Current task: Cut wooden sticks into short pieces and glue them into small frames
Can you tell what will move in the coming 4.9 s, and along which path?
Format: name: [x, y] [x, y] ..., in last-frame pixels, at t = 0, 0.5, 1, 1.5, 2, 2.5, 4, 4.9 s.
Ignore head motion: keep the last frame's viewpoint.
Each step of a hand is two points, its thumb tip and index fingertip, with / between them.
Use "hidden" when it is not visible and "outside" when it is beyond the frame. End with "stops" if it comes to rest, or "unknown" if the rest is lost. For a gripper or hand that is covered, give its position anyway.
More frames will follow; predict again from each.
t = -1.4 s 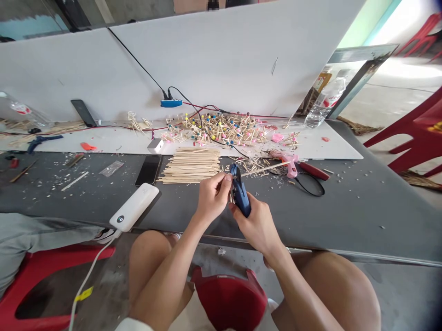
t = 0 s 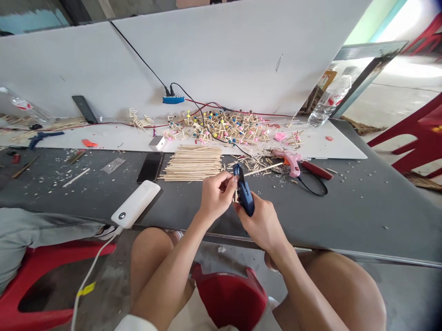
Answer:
dark blue cutting pliers: [243, 191] [240, 189] [241, 190] [241, 191] [242, 191] [241, 191] [293, 186] [308, 180]
left hand: [239, 178]/[234, 189] [235, 176]/[231, 189] [235, 175]/[229, 190] [236, 175]/[229, 192] [234, 174]/[228, 191] [234, 174]/[230, 192] [237, 180]/[239, 170] [235, 181]/[241, 180]
right hand: [238, 204]/[241, 207] [235, 203]/[236, 205] [235, 202]/[240, 207] [237, 203]/[240, 206] [236, 203]/[242, 208] [237, 203]/[242, 209] [278, 188]/[278, 194] [286, 188]/[287, 185]

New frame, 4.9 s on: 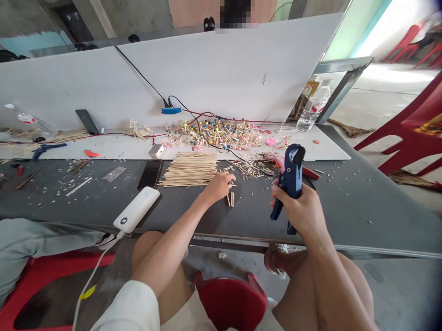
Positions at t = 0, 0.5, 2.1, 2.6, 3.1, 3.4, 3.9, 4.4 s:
dark blue cutting pliers: [291, 179] [259, 163] [264, 173] [263, 176] [263, 179] [261, 179] [261, 179] [267, 174]
left hand: [230, 184]/[236, 183] [235, 186]/[237, 182] [223, 186]/[229, 185] [217, 189]/[222, 183] [226, 187]/[231, 182] [231, 185]/[233, 184] [223, 179]/[225, 181] [229, 205]/[235, 193]
right hand: [273, 188]/[275, 185] [259, 172]/[259, 168] [264, 184]/[264, 182] unknown

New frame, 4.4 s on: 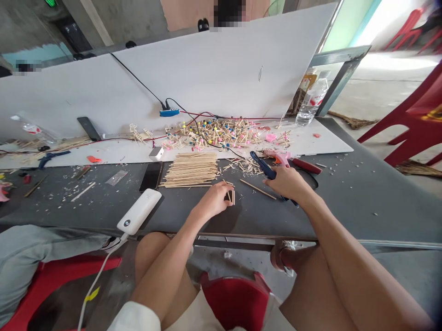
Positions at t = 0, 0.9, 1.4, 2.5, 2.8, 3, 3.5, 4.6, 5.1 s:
dark blue cutting pliers: [267, 170] [271, 169] [268, 171] [255, 174] [256, 172] [252, 174] [251, 175] [238, 181] [235, 180]
short wooden stick piece: [233, 198] [233, 198] [233, 198] [235, 178] [237, 180] [236, 181] [230, 173] [224, 171] [220, 170]
left hand: [230, 203]/[236, 191] [217, 190]/[223, 181] [229, 204]/[235, 189] [240, 185]/[234, 167] [239, 186]/[237, 173] [239, 185]/[237, 175] [227, 177]/[228, 177] [224, 173]/[224, 174] [221, 171]/[221, 173]
right hand: [265, 180]/[269, 177] [268, 181]/[272, 179] [266, 181]/[270, 177] [241, 182]/[244, 180] [240, 182]/[244, 178] [239, 184]/[242, 180] [242, 183]/[245, 185] [235, 192]/[241, 196] [234, 191]/[238, 194]

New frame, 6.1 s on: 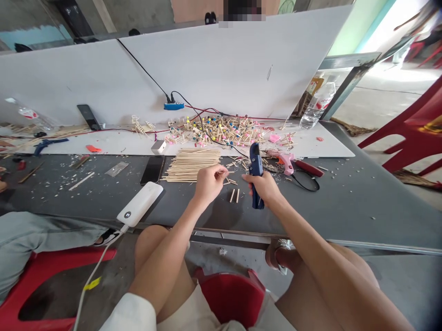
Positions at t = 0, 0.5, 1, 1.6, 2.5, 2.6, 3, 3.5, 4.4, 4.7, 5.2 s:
dark blue cutting pliers: [256, 172] [267, 169] [266, 169] [255, 175] [245, 177] [244, 177] [259, 171] [272, 165] [261, 169] stops
short wooden stick piece: [232, 196] [232, 196] [235, 196] [239, 177] [228, 166] [228, 167] [237, 181] [240, 184] [245, 191] [244, 187] [246, 187]
short wooden stick piece: [224, 172] [235, 194] hidden hidden [232, 196] [232, 196] [232, 196] [237, 195] [246, 192] [245, 189] [247, 188]
short wooden stick piece: [238, 196] [238, 196] [238, 196] [238, 196] [238, 196] [238, 196] [238, 196] [241, 195] [249, 193] [248, 190] [250, 189]
left hand: [227, 173]/[229, 176] [228, 190]/[237, 197] [239, 206]/[245, 191] [243, 182]/[243, 166] [227, 168]/[229, 169] [228, 169]/[230, 170] [238, 180]/[240, 181] [234, 189]/[232, 189] [252, 188]/[246, 194] stops
right hand: [242, 176]/[249, 181] [253, 173]/[259, 178] [252, 174]/[257, 178] [243, 180]/[245, 182] [239, 185]/[244, 190] [238, 186]/[243, 191] [245, 179]/[249, 178] [255, 172]/[260, 171] [251, 183]/[251, 177] stops

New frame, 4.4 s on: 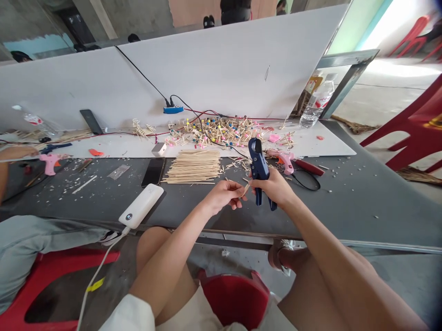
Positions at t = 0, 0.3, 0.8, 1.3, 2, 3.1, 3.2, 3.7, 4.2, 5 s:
dark blue cutting pliers: [260, 169] [259, 168] [260, 168] [261, 166] [250, 178] [247, 181] [250, 175] [256, 172] [252, 171] [251, 172]
short wooden stick piece: [244, 191] [243, 187] [245, 187] [242, 182] [231, 170] [228, 175] [228, 174] [241, 187] [240, 188] [237, 189]
short wooden stick piece: [245, 192] [244, 189] [246, 188] [243, 183] [232, 171] [229, 176] [229, 175] [242, 188] [241, 190] [238, 190]
short wooden stick piece: [246, 193] [245, 190] [247, 189] [244, 183] [230, 172] [226, 177] [226, 177] [242, 190] [242, 191] [233, 189]
left hand: [251, 189]/[245, 195] [249, 185]/[241, 196] [250, 188]/[243, 194] [245, 184]/[241, 190] [233, 174]/[231, 178] [230, 179]/[229, 184] [229, 178]/[229, 183] [242, 189]/[239, 194] [233, 188]/[229, 192] [233, 187]/[235, 188]
right hand: [249, 183]/[250, 177] [251, 182]/[250, 177] [251, 181]/[251, 177] [251, 178]/[252, 177] [248, 189]/[251, 188] [247, 191]/[253, 193] [248, 186]/[254, 190] [246, 181]/[252, 185] [246, 184]/[246, 180] [244, 183]/[246, 181]

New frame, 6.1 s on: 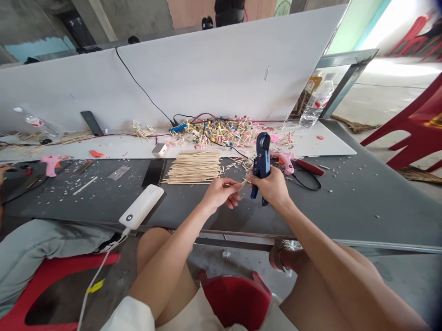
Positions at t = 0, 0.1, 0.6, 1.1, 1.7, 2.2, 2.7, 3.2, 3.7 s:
dark blue cutting pliers: [261, 165] [261, 165] [259, 165] [254, 173] [249, 180] [247, 185] [243, 186] [261, 166] [290, 184]
short wooden stick piece: [244, 182] [244, 183] [243, 182] [233, 174] [231, 174] [230, 179] [228, 181] [226, 185] [227, 184]
short wooden stick piece: [244, 183] [245, 183] [244, 183] [234, 174] [233, 175] [232, 180] [230, 182] [228, 186] hidden
left hand: [245, 184]/[242, 190] [245, 185]/[243, 191] [245, 188]/[244, 192] [233, 180]/[235, 183] [233, 180]/[234, 183] [232, 183]/[232, 192] [228, 186]/[228, 193] [229, 188]/[226, 193] [226, 195]/[227, 198]
right hand: [247, 175]/[252, 173] [247, 175]/[252, 173] [245, 176]/[249, 174] [250, 183]/[256, 185] [246, 191]/[252, 192] [246, 197]/[252, 196] [245, 200]/[249, 194] [254, 176]/[260, 177] [292, 197]/[299, 189]

